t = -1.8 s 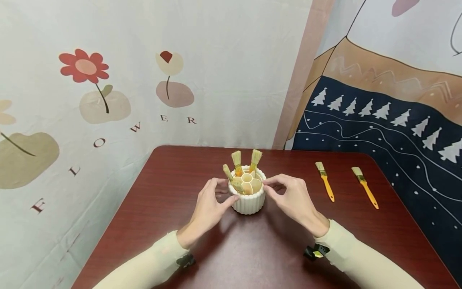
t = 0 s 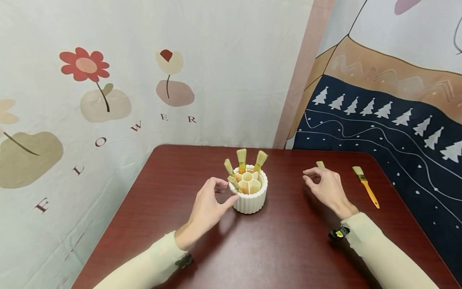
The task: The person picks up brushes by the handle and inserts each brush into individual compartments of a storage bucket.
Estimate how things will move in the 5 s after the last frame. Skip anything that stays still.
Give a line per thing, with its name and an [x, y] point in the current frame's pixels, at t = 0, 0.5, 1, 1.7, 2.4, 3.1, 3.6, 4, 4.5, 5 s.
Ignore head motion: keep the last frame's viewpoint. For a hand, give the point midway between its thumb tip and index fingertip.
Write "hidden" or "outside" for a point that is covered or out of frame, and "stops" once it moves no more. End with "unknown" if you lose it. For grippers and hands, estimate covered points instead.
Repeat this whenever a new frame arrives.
orange-handled paintbrush: [320, 165] [320, 165] [326, 173] [327, 177] [325, 177] [323, 176] [322, 177] [322, 178] [323, 179] [327, 178]
right hand: [299, 175] [309, 174] [316, 174] [316, 174] [317, 173] stops

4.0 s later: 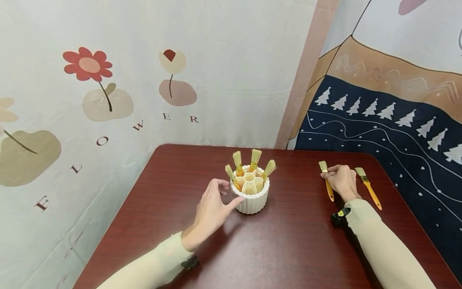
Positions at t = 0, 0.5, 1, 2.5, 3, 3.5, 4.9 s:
orange-handled paintbrush: [327, 180] [327, 179] [329, 179] [324, 178] [320, 177] [317, 175] [308, 171]
right hand: [320, 173] [319, 174] [321, 171] [314, 168] [312, 168] [308, 167] [297, 164]

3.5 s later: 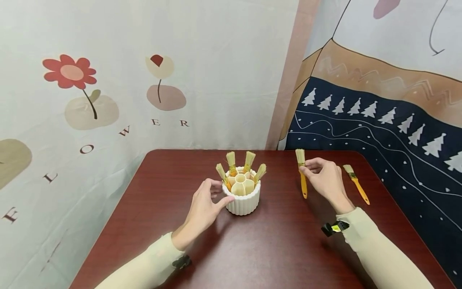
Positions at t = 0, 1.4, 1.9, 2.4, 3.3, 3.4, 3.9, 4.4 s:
orange-handled paintbrush: [302, 173] [292, 169] [287, 168] [280, 169] [263, 171] [261, 171] [254, 170] [246, 171]
right hand: [296, 166] [286, 163] [281, 164] [274, 165] [257, 169] [255, 169] [248, 169] [241, 170]

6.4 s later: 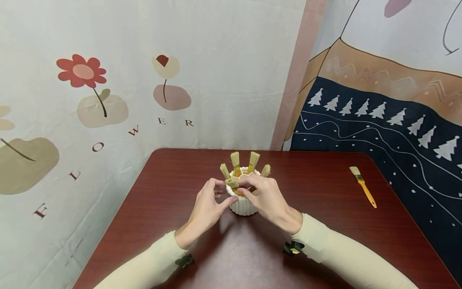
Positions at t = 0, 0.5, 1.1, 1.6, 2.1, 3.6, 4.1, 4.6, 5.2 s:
orange-handled paintbrush: [363, 185] [363, 185] [363, 185] [363, 185] [363, 185] [363, 185] hidden hidden [356, 172]
right hand: [231, 188] [230, 192] [232, 193] [242, 190] [259, 181] [314, 164] [324, 165] [334, 169] [350, 175]

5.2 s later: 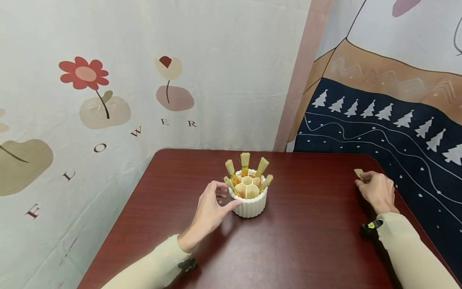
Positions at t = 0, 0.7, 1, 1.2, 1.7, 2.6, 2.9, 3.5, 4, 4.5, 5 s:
orange-handled paintbrush: [362, 176] [363, 179] [362, 179] [360, 180] [351, 182] [342, 185] [340, 185] [327, 181] [317, 185] [309, 187] [302, 189]
right hand: [354, 177] [361, 181] [359, 182] [357, 182] [346, 181] [336, 186] [332, 185] [320, 181] [309, 184] [302, 188] [295, 190]

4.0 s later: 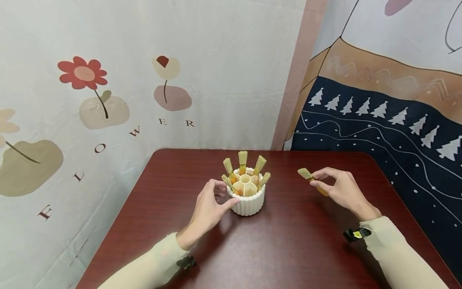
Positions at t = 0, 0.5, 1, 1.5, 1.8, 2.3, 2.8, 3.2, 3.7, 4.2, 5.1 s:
orange-handled paintbrush: [313, 181] [305, 183] [298, 185] [291, 186] [287, 186] [279, 186] [272, 186] [266, 184] [260, 182] [255, 180] [250, 193]
right hand: [306, 181] [299, 185] [292, 187] [286, 189] [282, 190] [274, 191] [267, 192] [262, 190] [257, 187] [252, 186] [245, 195]

